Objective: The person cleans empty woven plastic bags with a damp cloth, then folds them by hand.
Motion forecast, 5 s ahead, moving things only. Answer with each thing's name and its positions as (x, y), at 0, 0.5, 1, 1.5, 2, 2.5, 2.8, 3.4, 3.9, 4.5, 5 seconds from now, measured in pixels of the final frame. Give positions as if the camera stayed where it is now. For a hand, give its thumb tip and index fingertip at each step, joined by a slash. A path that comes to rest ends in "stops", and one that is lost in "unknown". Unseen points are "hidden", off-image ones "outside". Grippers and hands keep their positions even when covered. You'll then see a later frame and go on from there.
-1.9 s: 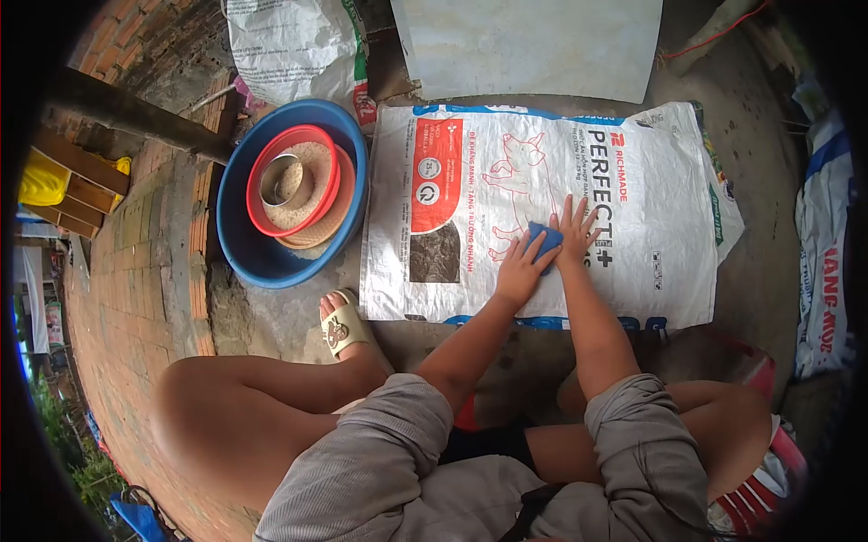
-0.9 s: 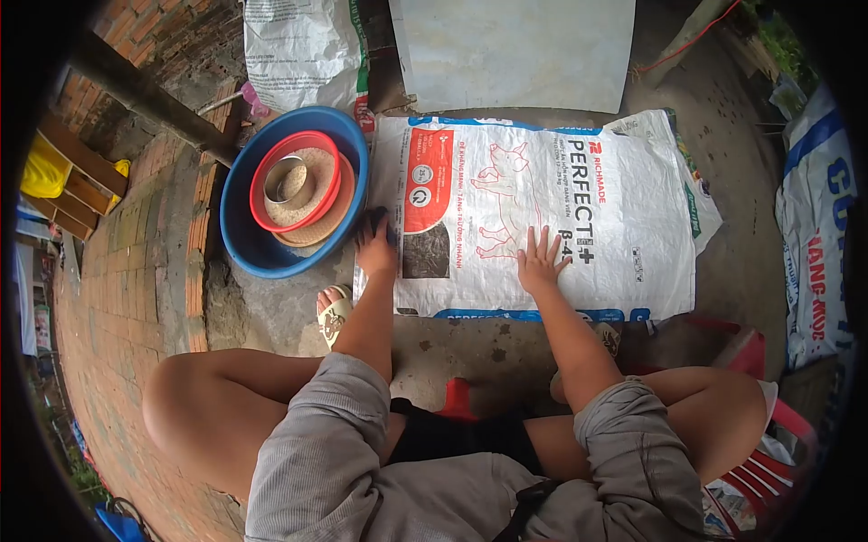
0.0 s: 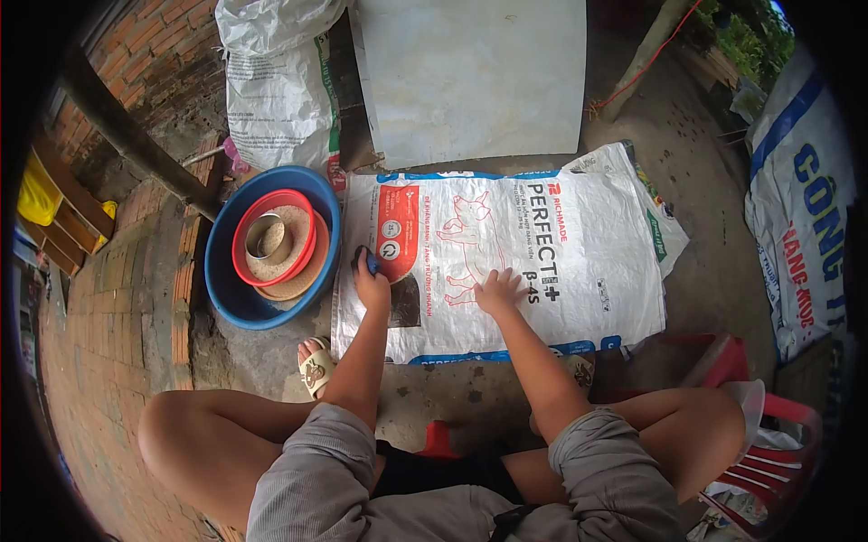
blue cleaning cloth: (368, 263) (502, 227) (498, 250) (511, 226) (593, 218) (429, 222) (559, 190) (414, 238) (339, 308) (290, 344) (290, 344)
white woven Richmade Perfect feed bag: (499, 262) (499, 262) (499, 262) (499, 262) (499, 262) (499, 262) (499, 262) (499, 262) (499, 262) (493, 259) (517, 266)
left hand: (378, 272)/(369, 248) (440, 217)/(435, 205) (436, 273)/(424, 250) stops
right hand: (475, 282)/(493, 267) (491, 218)/(502, 205) (495, 275)/(491, 251) (504, 247)/(507, 223) (593, 236)/(594, 221) (436, 236)/(422, 224) (556, 209)/(553, 195) (422, 240)/(424, 224) (456, 313)/(453, 282) (452, 312)/(450, 281) (471, 272)/(466, 264)

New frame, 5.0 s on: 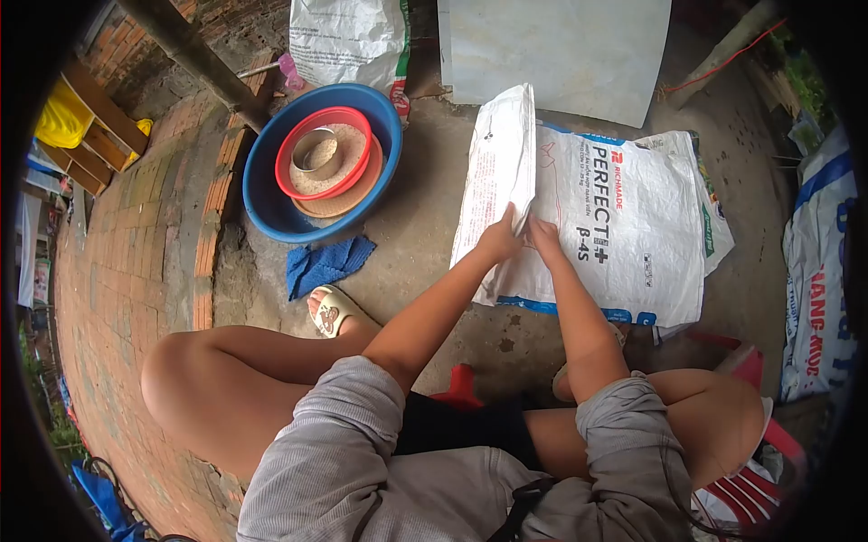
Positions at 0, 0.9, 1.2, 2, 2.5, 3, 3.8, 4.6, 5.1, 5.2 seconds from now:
white woven Richmade Perfect feed bag: (570, 224) (537, 217) (539, 216) (525, 221) (505, 242) (515, 247) (525, 236) (520, 251) stops
left hand: (521, 241)/(505, 204) (443, 196)/(435, 185) (521, 227)/(487, 190) (457, 216)/(429, 189) (518, 266)/(515, 228) (477, 224)/(458, 197) (546, 296)/(545, 257) (541, 268)/(533, 237) stops
right hand: (528, 217)/(523, 210) (441, 231)/(438, 212) (525, 213)/(518, 210) (474, 225)/(488, 210) (534, 225)/(515, 228) (501, 228)/(526, 223) (603, 253)/(596, 254) (520, 210)/(540, 177) (522, 206)/(538, 182) (537, 194)/(545, 182)

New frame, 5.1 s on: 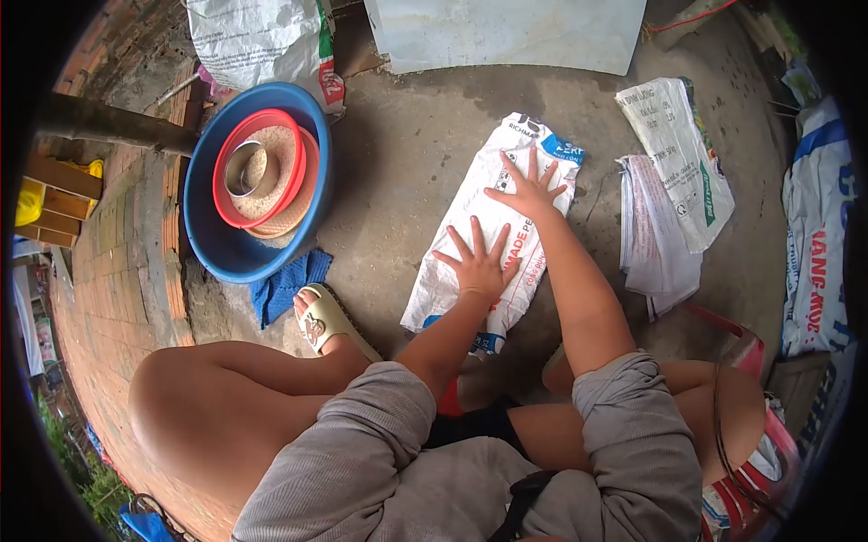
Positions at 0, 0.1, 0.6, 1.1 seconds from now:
white woven Richmade Perfect feed bag: (495, 233) (495, 233) (503, 237) (496, 206)
left hand: (519, 261)/(508, 228) (519, 262)/(507, 228) (484, 211)/(461, 200) (470, 211)/(479, 199)
right hand: (487, 191)/(505, 157) (504, 176)/(514, 156) (533, 222)/(550, 231) (525, 197)/(511, 192)

